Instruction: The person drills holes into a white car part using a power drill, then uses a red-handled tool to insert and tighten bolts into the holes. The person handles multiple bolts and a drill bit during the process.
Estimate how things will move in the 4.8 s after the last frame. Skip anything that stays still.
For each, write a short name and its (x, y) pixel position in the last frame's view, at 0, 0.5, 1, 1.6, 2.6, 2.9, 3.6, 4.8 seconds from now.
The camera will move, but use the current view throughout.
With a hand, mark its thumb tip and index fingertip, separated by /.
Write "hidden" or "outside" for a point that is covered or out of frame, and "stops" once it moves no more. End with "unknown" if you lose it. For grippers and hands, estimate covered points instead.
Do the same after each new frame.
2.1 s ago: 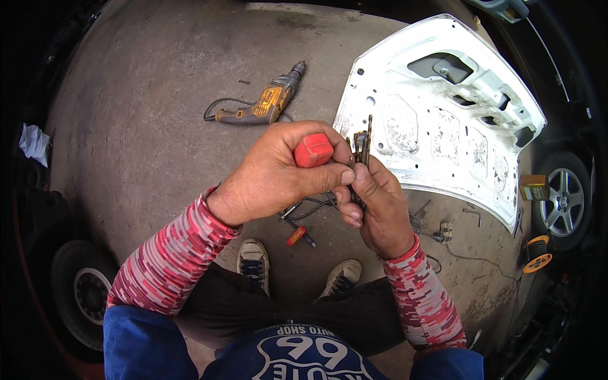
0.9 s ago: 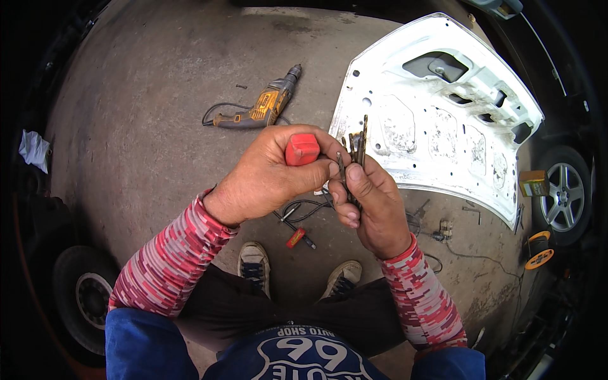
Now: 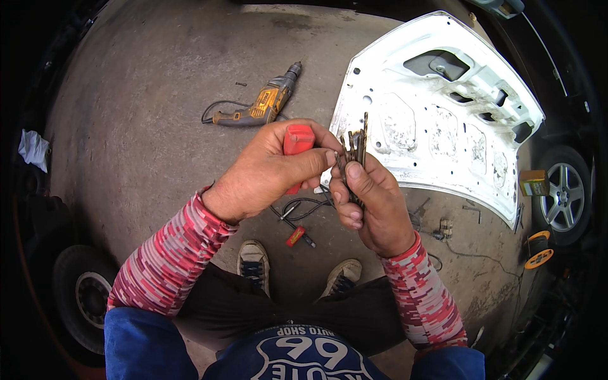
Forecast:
red plastic drill bit case: (297, 144) (296, 142) (293, 143) (286, 148) (284, 154) (292, 138) (352, 128) (351, 131)
bunch of metal drill bits: (356, 158) (353, 160) (346, 175) (354, 170) (367, 168) (448, 154) (461, 146) (447, 132)
short metal drill bit: hidden hidden hidden (328, 169) (329, 151) (317, 155) (357, 133) hidden
left hand: (334, 157)/(337, 155) (333, 156)/(338, 146) (330, 155)/(334, 152) (323, 145)/(327, 143) (311, 145)/(322, 139) (311, 151)/(315, 147) (353, 134)/(348, 129) (353, 136)/(349, 131)
right hand: (353, 161)/(332, 168) (346, 167)/(327, 162) (357, 167)/(323, 176) (362, 161)/(333, 167) (374, 152)/(356, 172) (457, 143)/(434, 154) (464, 145)/(450, 152) (449, 140)/(430, 147)

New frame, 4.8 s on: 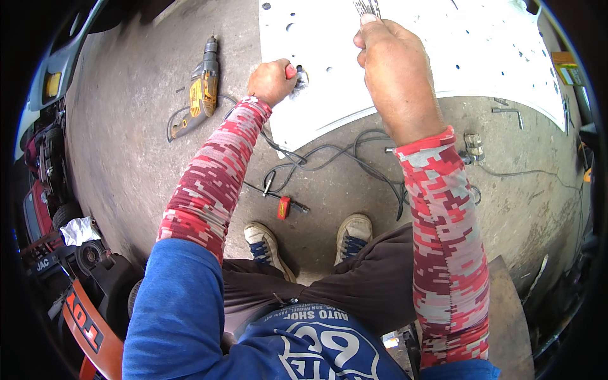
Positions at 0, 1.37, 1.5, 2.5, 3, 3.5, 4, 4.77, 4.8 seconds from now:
red plastic drill bit case: (290, 71) (285, 47) (281, 46) (247, 64) (290, 43) (301, 49) (273, 31) (89, 116) (84, 124)
bunch of metal drill bits: (368, 11) (368, 15) (369, 15) (346, 22) (353, 29) (352, 29) (345, 32) (227, 98) (220, 102)
short metal drill bit: hidden hidden hidden (272, 60) hidden hidden hidden (104, 109) (98, 119)
left hand: (294, 76)/(288, 73) (288, 55)/(285, 50) (288, 56)/(286, 50) (266, 59)/(267, 57) (295, 50)/(291, 47) (297, 55)/(296, 52) (278, 38)/(272, 34) (85, 112)/(107, 87) (77, 121)/(100, 95)
right hand: (374, 23)/(358, 48) (373, 27)/(362, 54) (373, 27)/(360, 56) (347, 27)/(341, 51) (356, 35)/(356, 61) (355, 36)/(352, 61) (345, 37)/(343, 62) (212, 57)/(201, 83) (205, 61)/(195, 88)

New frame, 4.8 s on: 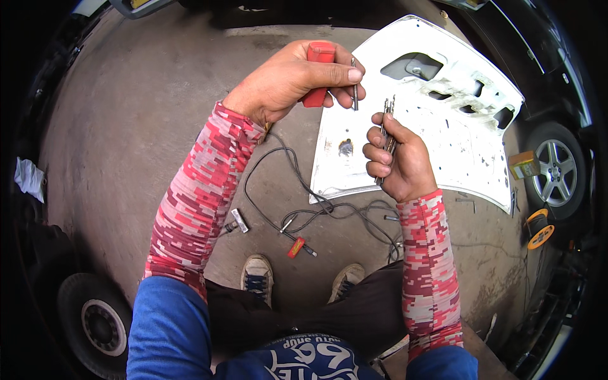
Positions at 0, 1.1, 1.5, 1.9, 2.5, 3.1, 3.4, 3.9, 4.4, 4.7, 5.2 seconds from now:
red plastic drill bit case: (318, 68) (336, 83) (340, 89) (362, 142) (369, 126) (322, 102) (325, 81) (337, 90) (339, 103) (338, 95) (341, 116)
bunch of metal drill bits: (387, 138) (363, 137) (367, 147) (394, 141) (401, 121) (389, 135) (352, 134) (351, 137) (352, 147) (355, 144) (385, 135)
short metal drill bit: (354, 85) (361, 104) hidden hidden hidden hidden hidden hidden hidden hidden hidden
left hand: (360, 73)/(359, 76) (343, 109)/(364, 94) (358, 115)/(358, 107) (383, 169)/(349, 165) (398, 148)/(378, 150) (365, 96)/(346, 109) (314, 32)/(324, 60) (341, 42)/(345, 73) (351, 57)/(350, 84) (341, 53)/(341, 76) (362, 134)/(349, 133)
right hand: (391, 115)/(377, 122) (366, 122)/(349, 138) (375, 110)/(361, 131) (415, 117)/(403, 121) (430, 107)/(401, 108) (393, 118)/(375, 124) (359, 119)/(338, 133) (352, 126)/(334, 134) (363, 126)/(326, 127) (361, 136)/(328, 127) (389, 124)/(386, 116)

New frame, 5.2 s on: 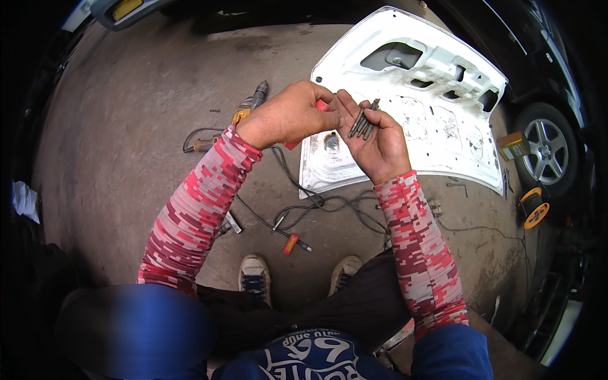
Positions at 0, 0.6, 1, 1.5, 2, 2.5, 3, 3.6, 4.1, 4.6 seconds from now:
red plastic drill bit case: (320, 106) (319, 91) (322, 110) (323, 114) (324, 120) (326, 119) (320, 105) (288, 112) (329, 75) (331, 84)
bunch of metal drill bits: (365, 121) (396, 130) (434, 133) (436, 130) (439, 125) (432, 121) (386, 127) (353, 126) (364, 113) (372, 107)
steel drill bit: hidden (360, 94) (332, 120) (327, 122) (333, 120) (342, 119) (354, 117) (348, 124) hidden hidden
left hand: (342, 121)/(330, 122) (347, 98)/(338, 96) (328, 115)/(322, 111) (325, 117)/(321, 114) (325, 122)/(322, 118) (326, 120)/(325, 116) (347, 107)/(341, 106) (334, 92)/(331, 98) (322, 32)/(345, 50) (323, 42)/(345, 57)
right hand: (368, 110)/(364, 103) (399, 118)/(399, 113) (428, 128)/(427, 125) (431, 130)/(427, 125) (434, 126)/(427, 123) (427, 124)/(419, 122) (385, 117)/(375, 124) (358, 118)/(342, 124) (354, 105)/(353, 114) (343, 104)/(344, 108)

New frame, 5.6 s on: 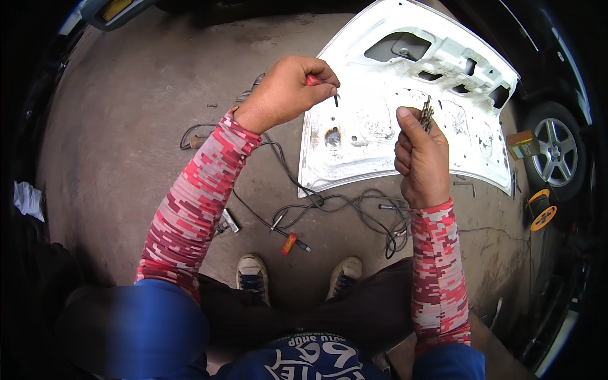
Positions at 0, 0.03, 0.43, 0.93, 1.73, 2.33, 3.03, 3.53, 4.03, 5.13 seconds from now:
red plastic drill bit case: (313, 82) (315, 86) hidden hidden hidden hidden hidden hidden hidden (348, 100)
bunch of metal drill bits: (426, 117) (434, 118) (460, 129) (463, 134) (460, 134) (460, 134) (453, 131) (436, 125) (428, 122) (377, 140)
steel drill bit: (335, 98) (336, 101) (333, 111) (333, 114) hidden hidden (332, 106) (329, 133) (333, 134) (364, 141)
left hand: (333, 90)/(332, 84) (333, 93)/(332, 88) (331, 107)/(331, 105) (331, 109)/(332, 107) (329, 112)/(330, 110) (329, 111)/(330, 108) (331, 103)/(330, 101) (329, 127)/(329, 126) (331, 128)/(332, 128) (368, 121)/(361, 119)
right hand: (393, 105)/(393, 111) (408, 109)/(406, 116) (444, 127)/(442, 130) (448, 132)/(445, 135) (447, 132)/(443, 136) (447, 133)/(443, 136) (439, 130)/(436, 134) (421, 125)/(420, 130) (414, 123)/(412, 128) (388, 125)/(357, 122)

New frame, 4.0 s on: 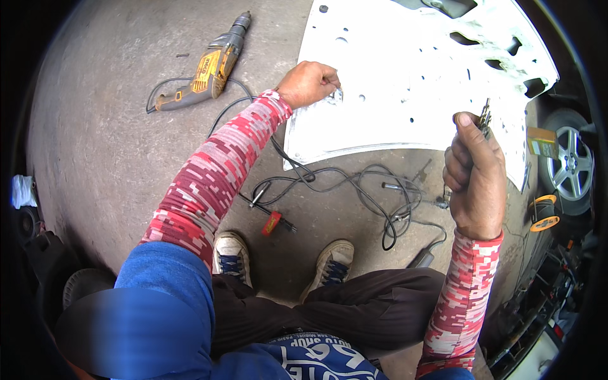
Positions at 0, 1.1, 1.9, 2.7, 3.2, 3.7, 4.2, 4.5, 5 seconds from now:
red plastic drill bit case: hidden (366, 60) hidden (331, 88) (359, 43) hidden hidden hidden hidden
bunch of metal drill bits: (484, 122) (408, 142) (433, 118) (464, 120) (458, 127) (492, 134) (498, 141) (500, 142) (490, 138)
steel drill bit: (334, 94) (385, 139) hidden hidden hidden hidden hidden hidden hidden
thin dark drill bit: hidden hidden hidden (421, 92) (411, 126) (343, 91) (341, 93) (343, 97) (332, 60)
left hand: (332, 87)/(334, 86) (401, 107)/(386, 97) (387, 144)/(369, 123) (394, 134)/(377, 130) (425, 99)/(419, 80) (339, 81)/(338, 78) (335, 84)/(332, 81) (335, 88)/(335, 88) (330, 51)/(328, 49)
right hand: (463, 117)/(456, 121) (434, 121)/(378, 103) (459, 114)/(425, 68) (436, 109)/(409, 94) (421, 116)/(411, 112) (478, 125)/(458, 130) (487, 135)/(468, 139) (489, 137)/(470, 140) (478, 135)/(462, 141)

